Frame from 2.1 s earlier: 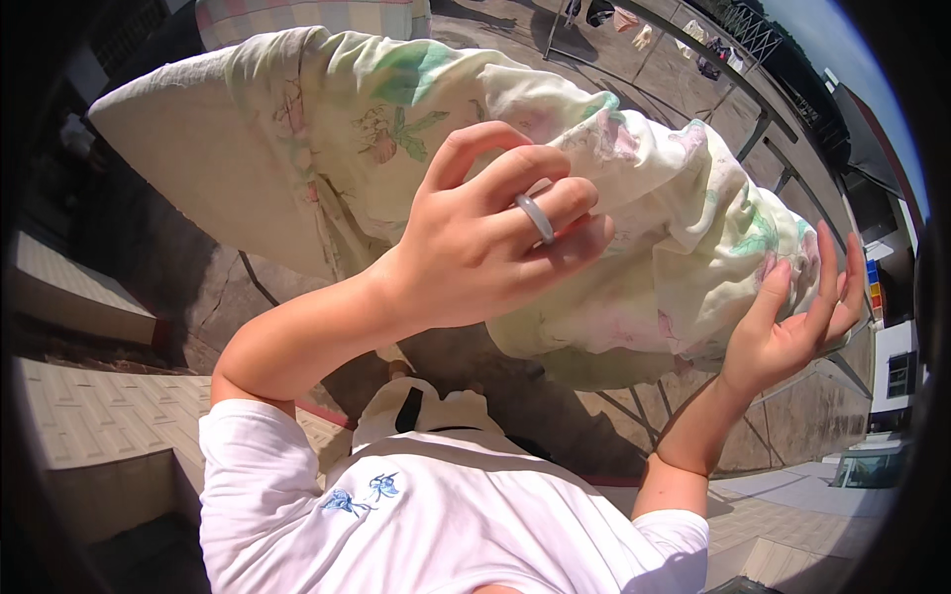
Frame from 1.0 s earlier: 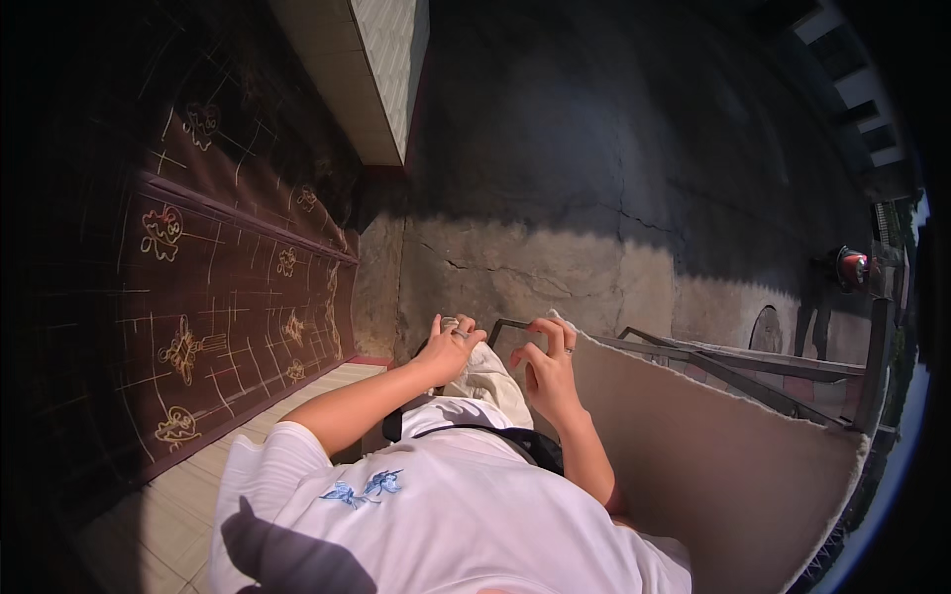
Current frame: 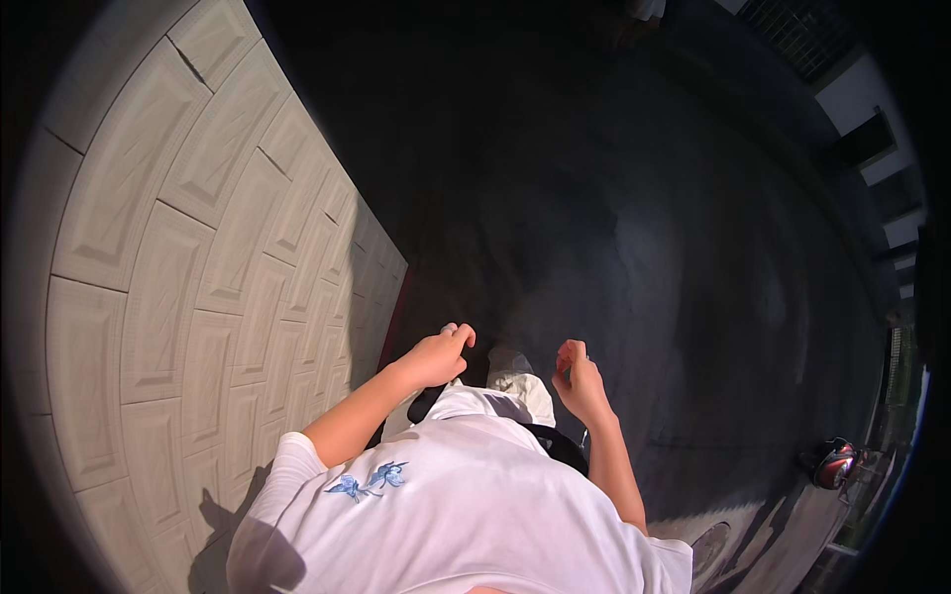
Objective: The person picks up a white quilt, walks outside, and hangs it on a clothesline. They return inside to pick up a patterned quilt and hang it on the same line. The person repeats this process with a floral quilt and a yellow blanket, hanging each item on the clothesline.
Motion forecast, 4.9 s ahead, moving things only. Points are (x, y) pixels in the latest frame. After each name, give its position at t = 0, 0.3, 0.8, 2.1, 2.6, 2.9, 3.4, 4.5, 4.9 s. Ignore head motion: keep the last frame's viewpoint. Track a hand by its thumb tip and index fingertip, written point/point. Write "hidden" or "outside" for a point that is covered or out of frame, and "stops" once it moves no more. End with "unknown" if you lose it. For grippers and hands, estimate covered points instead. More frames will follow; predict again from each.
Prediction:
left hand: (456, 359)/(465, 341) (464, 165)/(467, 152) (457, 31)/(461, 23) outside outside outside outside outside outside
right hand: (555, 370)/(560, 351) (514, 121)/(499, 104) (513, 18)/(512, 12) outside outside outside outside outside outside

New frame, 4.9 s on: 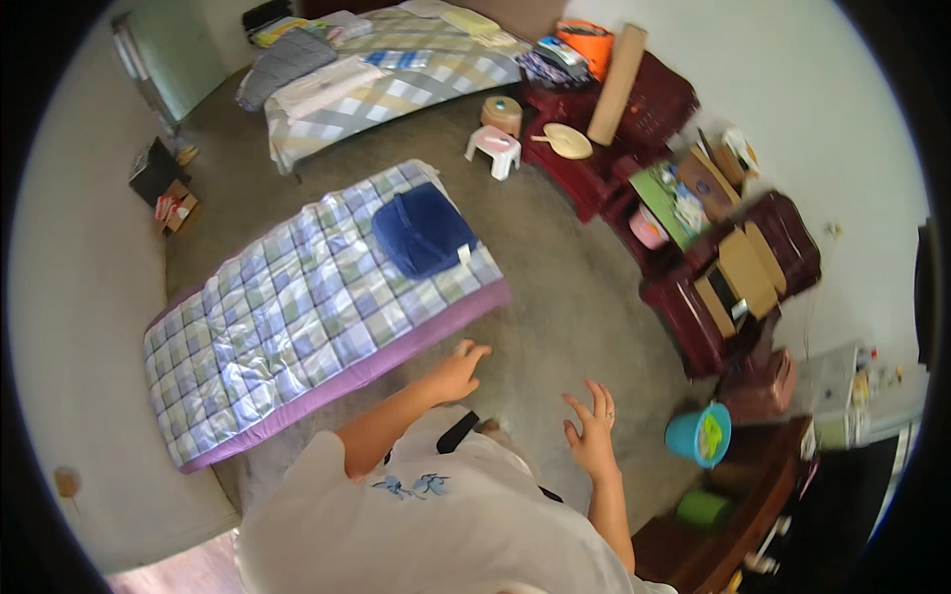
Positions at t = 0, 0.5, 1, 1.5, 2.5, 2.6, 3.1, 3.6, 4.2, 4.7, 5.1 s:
left hand: (470, 380)/(486, 348) (501, 209)/(488, 184) (504, 136)/(503, 128) (398, 109)/(377, 103) (239, 126)/(234, 120) (227, 123)/(220, 120) (195, 119)/(191, 116) (200, 84)/(202, 79) (237, 49)/(245, 41) (277, 38)/(287, 31) (293, 32)/(301, 32)
right hand: (567, 423)/(572, 393) (593, 198)/(591, 170) (550, 100)/(540, 94) (436, 50)/(422, 46) (270, 82)/(262, 78) (258, 85)/(254, 81) (220, 86)/(222, 81) (222, 64)/(232, 59) (262, 51)/(266, 59) (272, 52)/(273, 60) (271, 42)/(273, 46)

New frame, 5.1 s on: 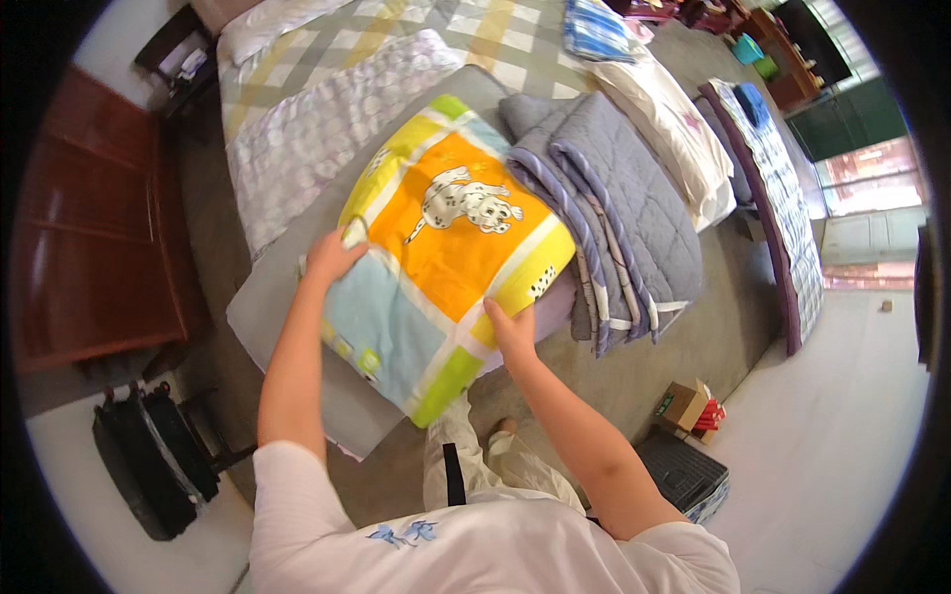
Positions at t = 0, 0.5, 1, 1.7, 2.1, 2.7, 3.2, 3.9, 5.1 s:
yellow and orange dalmatian blanket: (438, 255) (607, 371) (769, 329) (823, 234) (814, 171) (781, 74) (754, 39) (779, 56) (848, 169)
left hand: (368, 244)/(349, 224) (489, 417)/(476, 404) (715, 347)/(703, 336) (809, 223)/(803, 215) (806, 160)/(799, 153) (772, 57)/(768, 52) (750, 34)/(749, 31) (780, 56)/(781, 57) (843, 170)/(844, 173)
right hand: (490, 301)/(504, 287) (627, 406)/(645, 371) (770, 356)/(782, 339) (816, 246)/(819, 241) (807, 184)/(810, 167) (779, 93)/(786, 90) (750, 52)/(756, 60) (772, 62)/(775, 72) (844, 178)/(838, 177)

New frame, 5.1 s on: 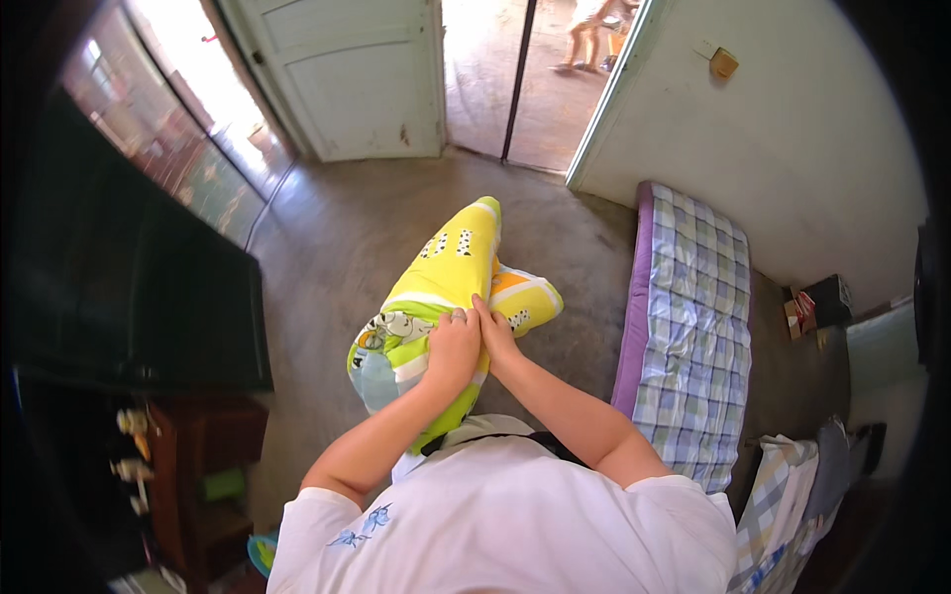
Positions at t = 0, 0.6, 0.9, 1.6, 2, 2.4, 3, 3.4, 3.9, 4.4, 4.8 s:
yellow and orange dalmatian blanket: (443, 312) (501, 93) (513, 37) (528, 1) (507, 1) outside outside outside outside outside outside
left hand: (469, 334)/(469, 318) (511, 101)/(512, 89) (515, 38)/(514, 29) outside outside outside outside outside outside stops
right hand: (480, 301)/(475, 317) (519, 94)/(516, 101) (519, 34)/(518, 40) outside/(533, 2) (519, 3)/(517, 5) outside outside outside outside outside outside

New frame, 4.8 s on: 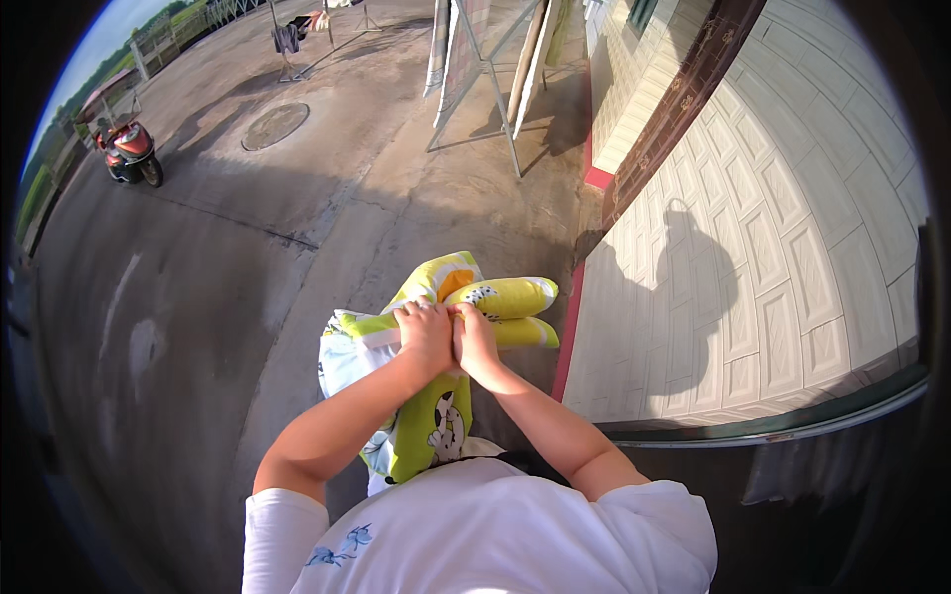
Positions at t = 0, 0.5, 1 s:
yellow and orange dalmatian blanket: (428, 356) (483, 203) (542, 134)
left hand: (454, 350)/(431, 308) (496, 180)/(492, 169) (548, 115)/(542, 110)
right hand: (455, 313)/(451, 308) (504, 163)/(504, 156) (562, 122)/(564, 133)

